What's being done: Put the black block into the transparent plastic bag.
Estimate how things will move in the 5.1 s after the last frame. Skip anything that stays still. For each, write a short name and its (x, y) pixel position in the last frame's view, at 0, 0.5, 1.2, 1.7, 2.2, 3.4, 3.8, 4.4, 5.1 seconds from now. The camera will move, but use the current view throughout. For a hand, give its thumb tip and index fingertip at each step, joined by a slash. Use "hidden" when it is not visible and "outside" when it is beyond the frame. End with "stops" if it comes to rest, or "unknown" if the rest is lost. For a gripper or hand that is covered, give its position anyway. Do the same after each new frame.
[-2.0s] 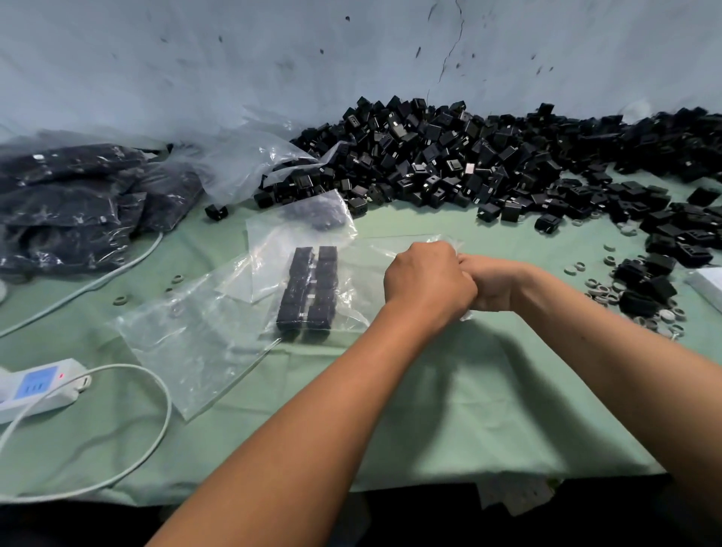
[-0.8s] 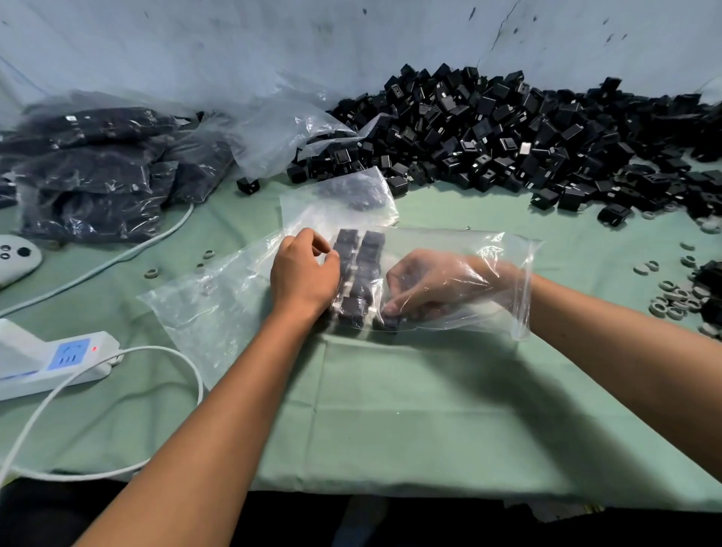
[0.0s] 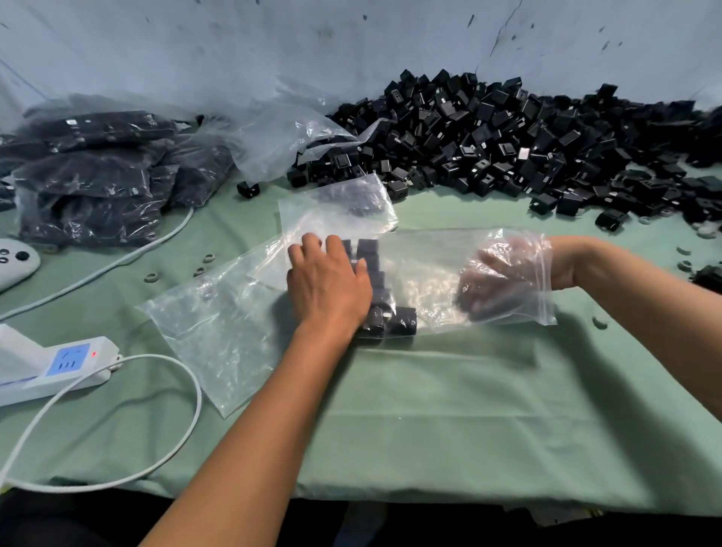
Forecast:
transparent zip bag being filled: (434, 280) (431, 293) (431, 293) (431, 293) (431, 293) (431, 291) stops
black charger block: (396, 191) (396, 191) (398, 200) (413, 212) (552, 264) (411, 297) (404, 306) stops
left hand: (359, 255)/(336, 251) (404, 262)/(375, 227) (409, 266)/(378, 228) (410, 266)/(381, 229) (477, 257)/(478, 225) (420, 224)/(415, 217) (394, 238)/(389, 243) (392, 232)/(382, 245) (370, 222)/(370, 238)
right hand: (478, 280)/(464, 297) (446, 191)/(436, 192) (400, 211)/(418, 216) (406, 213)/(411, 204) (560, 253)/(552, 246) (429, 294)/(426, 292) (411, 291)/(403, 287) (398, 294)/(392, 297) (417, 316)/(397, 295)

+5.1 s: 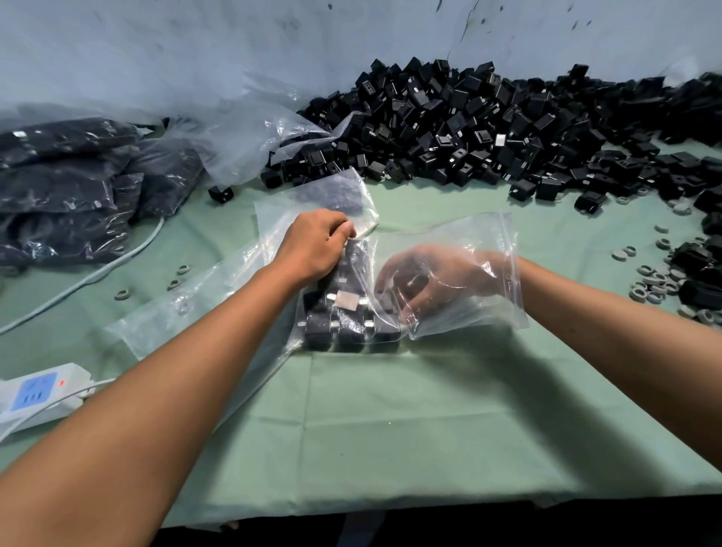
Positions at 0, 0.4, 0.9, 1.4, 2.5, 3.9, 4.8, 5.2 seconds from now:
black charger block: (547, 191) (547, 191) (547, 191) (547, 191) (547, 191) (547, 191) (533, 212) (527, 222)
left hand: (348, 221)/(350, 237) (362, 252)/(348, 231) (324, 232)/(333, 236) (316, 263)/(316, 263) (308, 260)/(309, 256) (389, 252)/(369, 226) (393, 258)/(369, 225) (411, 243)/(382, 223)
right hand: (403, 315)/(381, 294) (386, 296)/(379, 292) (389, 273)/(377, 281) (393, 270)/(381, 277) (397, 264)/(380, 266) (415, 266)/(397, 269) (501, 208)/(499, 191) (519, 229)/(523, 213)

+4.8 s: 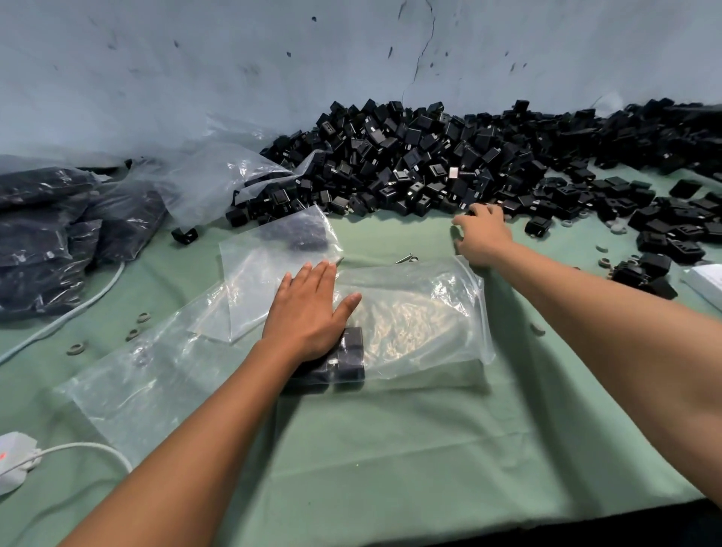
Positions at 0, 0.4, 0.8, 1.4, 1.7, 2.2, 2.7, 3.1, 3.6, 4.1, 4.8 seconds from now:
black charger block: (486, 240) (483, 249) (446, 268) (384, 300) (351, 318) (346, 318) hidden hidden hidden hidden hidden
black charger block: (465, 223) (465, 223) (465, 223) (465, 223) (465, 223) (465, 223) (465, 223) (477, 248) (492, 277) (436, 308) (401, 315)
left hand: (354, 292)/(331, 259) (371, 276)/(344, 258) (472, 269)/(448, 283) (405, 232)/(397, 262) (268, 262)/(285, 271) (285, 259)/(294, 276) (378, 294)/(349, 264) (376, 295)/(347, 266) (377, 295)/(349, 268) (376, 296)/(348, 272) (369, 294)/(348, 272)
right hand: (457, 235)/(455, 219) (474, 256)/(477, 240) (467, 314)/(457, 310) (387, 305)/(380, 301) (363, 313)/(355, 312) (354, 307)/(346, 306) (496, 250)/(482, 249) (468, 244)/(449, 215) (475, 289)/(476, 278) (430, 308)/(428, 303) (397, 322)/(393, 318)

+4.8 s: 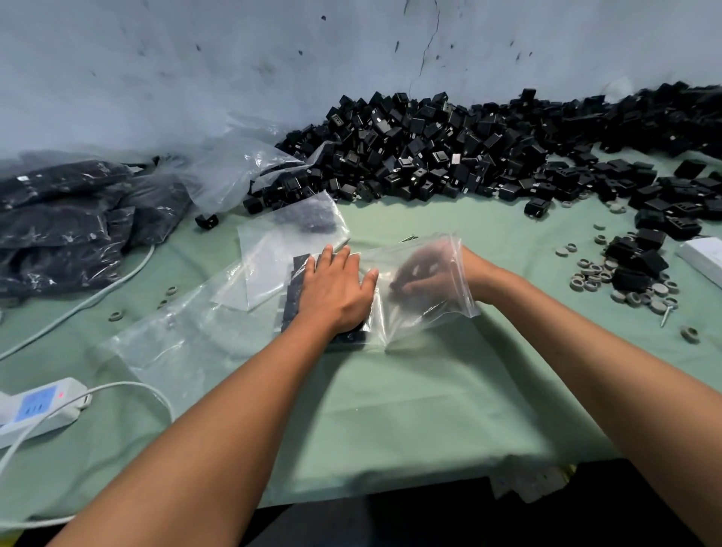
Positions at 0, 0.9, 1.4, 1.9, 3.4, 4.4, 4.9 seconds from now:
transparent zip bag being filled: (381, 293) (368, 293) (377, 289) (386, 285) (385, 296) (372, 290) (367, 289)
black charger block: (399, 282) hidden hidden hidden (352, 271) stops
left hand: (373, 267)/(354, 250) (428, 245)/(424, 241) unknown

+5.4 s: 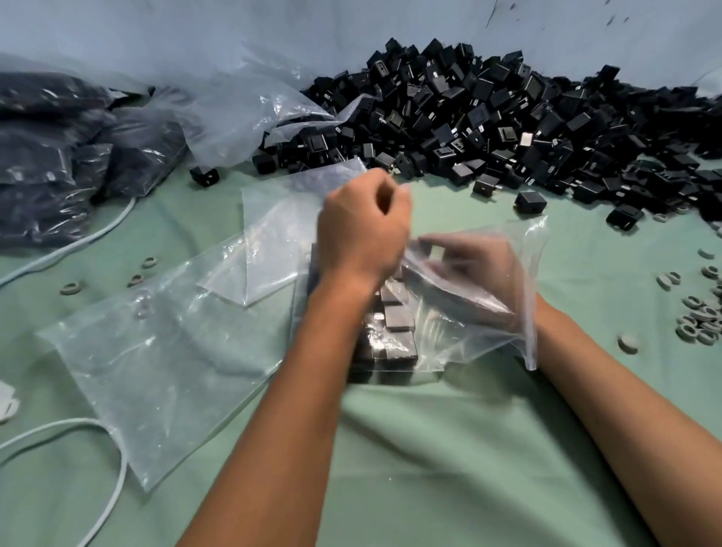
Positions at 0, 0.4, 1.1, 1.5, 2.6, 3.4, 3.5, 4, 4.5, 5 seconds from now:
black charger block: (415, 250) (393, 252) (388, 250) hidden hidden hidden hidden hidden hidden hidden
black charger block: (530, 203) (530, 203) (530, 203) (530, 203) (581, 247) (486, 297) (479, 299) (461, 316) (448, 333) (447, 337)
left hand: (399, 186)/(400, 209) (342, 237)/(353, 239) (357, 244)/(357, 243) (413, 250)/(400, 217) (481, 241)/(500, 220) (479, 246)/(494, 239) (475, 240)/(494, 236) (503, 237)/(518, 226) (514, 239)/(525, 227) (516, 237)/(527, 226)
right hand: (426, 267)/(424, 246) (418, 270)/(412, 251) (407, 281)/(404, 241) (432, 248)/(388, 214) (549, 231)/(548, 235) (497, 292)/(493, 281) (488, 303)/(489, 285) (475, 319)/(466, 298) (456, 327)/(445, 316) (455, 339)/(434, 316)

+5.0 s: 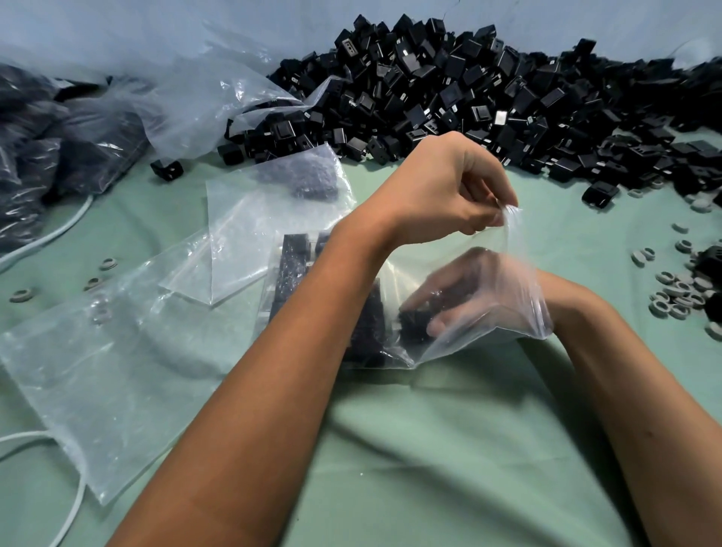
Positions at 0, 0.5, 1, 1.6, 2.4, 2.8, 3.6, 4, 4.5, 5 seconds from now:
transparent zip bag being filled: (400, 293) (401, 292) (401, 295) (398, 303) (402, 302) (402, 304) (410, 298) stops
black charger block: (415, 326) (410, 340) (405, 341) stops
black charger block: (461, 167) (461, 167) (461, 167) (461, 167) (498, 236) (476, 268) (403, 311) stops
left hand: (486, 218)/(496, 207) (488, 222)/(498, 211) (492, 225)/(501, 211) (462, 253)/(467, 242) (449, 235)/(464, 230) (468, 219)/(482, 212) (286, 120)/(294, 121) (283, 126)/(292, 127) (301, 151)/(312, 154) (298, 153)/(309, 156)
right hand: (425, 327)/(404, 305) (432, 310)/(416, 292) (445, 327)/(422, 302) (489, 173)/(478, 156) (496, 228)/(482, 237) (474, 283)/(468, 268) (405, 304)/(398, 301) (400, 301)/(391, 305) (395, 268)/(386, 281) (418, 251)/(400, 258)

